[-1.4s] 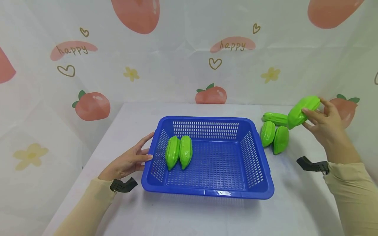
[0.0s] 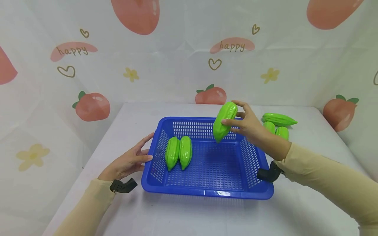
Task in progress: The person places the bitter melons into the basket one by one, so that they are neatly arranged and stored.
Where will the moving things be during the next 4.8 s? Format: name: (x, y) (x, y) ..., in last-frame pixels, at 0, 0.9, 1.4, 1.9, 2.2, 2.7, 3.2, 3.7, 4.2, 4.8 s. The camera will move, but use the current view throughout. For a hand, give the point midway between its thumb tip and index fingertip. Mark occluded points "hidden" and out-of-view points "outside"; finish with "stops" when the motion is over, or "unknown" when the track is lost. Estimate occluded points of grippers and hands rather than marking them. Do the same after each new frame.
green bitter melon: (224, 121) (206, 148) (202, 152) stops
right hand: (227, 111) (204, 138) (200, 142) (197, 142) stops

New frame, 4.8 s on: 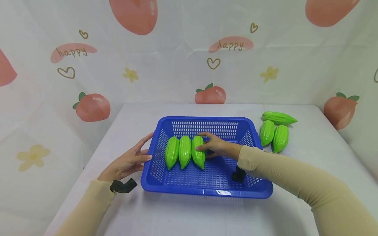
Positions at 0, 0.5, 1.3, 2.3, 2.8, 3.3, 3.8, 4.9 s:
right hand: (195, 142) (195, 142) (195, 142) (205, 123) (232, 95) (288, 80) (304, 102) (286, 130)

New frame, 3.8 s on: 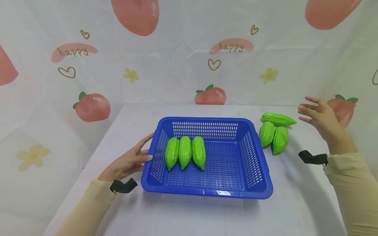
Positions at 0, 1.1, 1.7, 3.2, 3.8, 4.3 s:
green bitter melon: (280, 140) (280, 140) (280, 140) (296, 119) (278, 103) (249, 107)
right hand: (304, 103) (286, 131) (283, 132) (303, 111) (290, 95) (256, 97)

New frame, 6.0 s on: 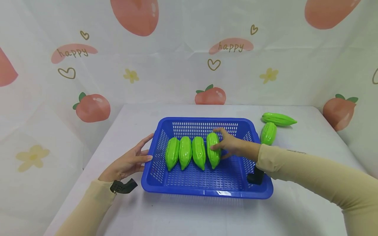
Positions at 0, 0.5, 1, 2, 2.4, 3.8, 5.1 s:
right hand: (211, 140) (210, 144) (210, 144) (210, 143) (210, 143) (213, 124) (273, 86)

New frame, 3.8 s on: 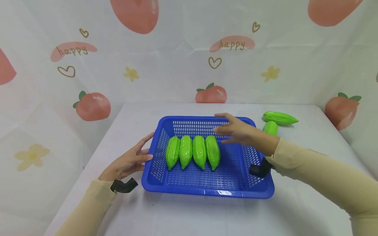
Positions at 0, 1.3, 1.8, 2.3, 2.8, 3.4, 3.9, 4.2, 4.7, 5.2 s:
green bitter melon: (270, 129) (270, 129) (270, 129) (270, 129) (270, 129) (270, 134) (269, 133) (270, 130) (276, 116) (278, 105)
right hand: (214, 123) (276, 85) (282, 103) (279, 115) (276, 120) (274, 122) (271, 122) (273, 118) (282, 104) (284, 94)

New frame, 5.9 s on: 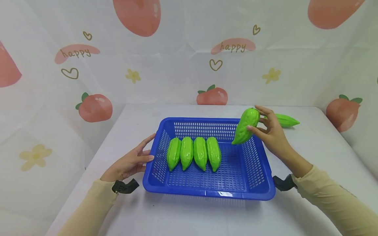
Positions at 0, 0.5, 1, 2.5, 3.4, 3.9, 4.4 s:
green bitter melon: (246, 127) (232, 140) (230, 144) (229, 153) stops
right hand: (251, 117) (234, 129) (230, 134) (225, 142) (223, 147) stops

